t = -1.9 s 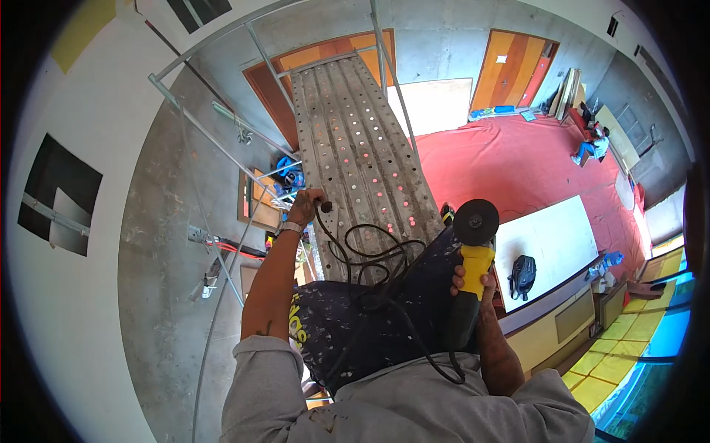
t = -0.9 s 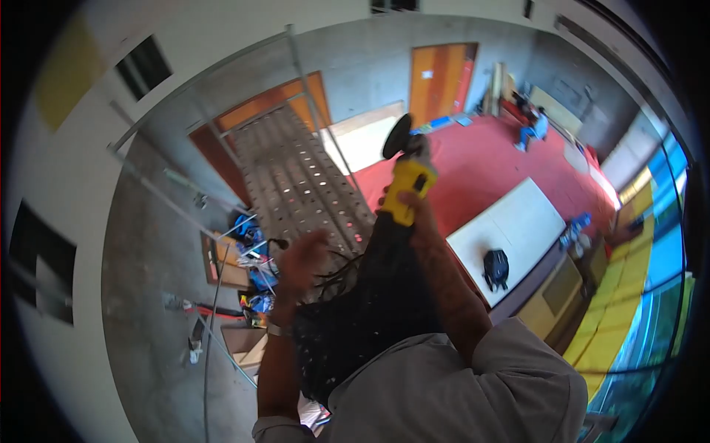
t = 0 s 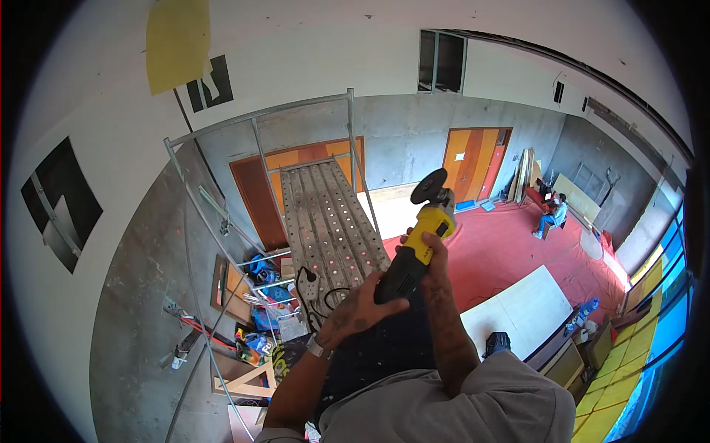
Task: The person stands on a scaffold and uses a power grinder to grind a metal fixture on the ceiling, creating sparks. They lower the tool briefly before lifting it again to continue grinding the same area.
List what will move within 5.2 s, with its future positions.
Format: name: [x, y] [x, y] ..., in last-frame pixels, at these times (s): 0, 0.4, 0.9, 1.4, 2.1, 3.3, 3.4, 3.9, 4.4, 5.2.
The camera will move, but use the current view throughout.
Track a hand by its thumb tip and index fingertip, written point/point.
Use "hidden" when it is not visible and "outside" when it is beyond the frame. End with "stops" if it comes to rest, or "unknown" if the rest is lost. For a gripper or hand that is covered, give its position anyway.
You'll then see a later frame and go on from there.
yellow angle grinder: [426, 235] [406, 225] [434, 219] [458, 131] [467, 72] outside outside outside outside outside
left hand: [405, 304]/[383, 275] [402, 297]/[375, 263] [422, 290]/[404, 260] [383, 215]/[393, 153] [413, 145]/[393, 104] [392, 8]/outside outside outside [430, 3]/outside outside
right hand: [423, 233]/[411, 227] [426, 219]/[398, 214] [452, 208]/[436, 208] [438, 132]/[478, 122] [489, 72]/[480, 72] outside outside outside outside outside

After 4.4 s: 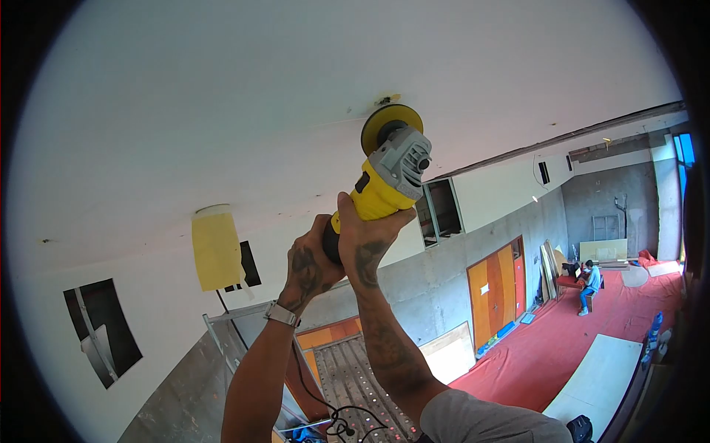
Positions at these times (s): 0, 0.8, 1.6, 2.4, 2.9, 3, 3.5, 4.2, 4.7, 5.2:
yellow angle grinder: [378, 190] [371, 184] [375, 183] [373, 186] [332, 196] [326, 188] [328, 166] [330, 162] [312, 160] [316, 154]
left hand: [360, 257]/[336, 222] [342, 251]/[323, 214] [344, 250]/[325, 214] [335, 247]/[318, 216] [289, 254]/[267, 221] [277, 245]/[254, 208] [255, 213]/[245, 172] [251, 203]/[245, 161] [245, 203]/[229, 156] [247, 196]/[237, 148]
right hand: [343, 195]/[391, 192] [331, 193]/[380, 176] [334, 192]/[382, 176] [336, 196]/[374, 181] [296, 211]/[325, 196] [287, 197]/[318, 185] [290, 166]/[313, 162] [296, 155]/[315, 154] [276, 156]/[305, 155] [280, 148]/[306, 148]

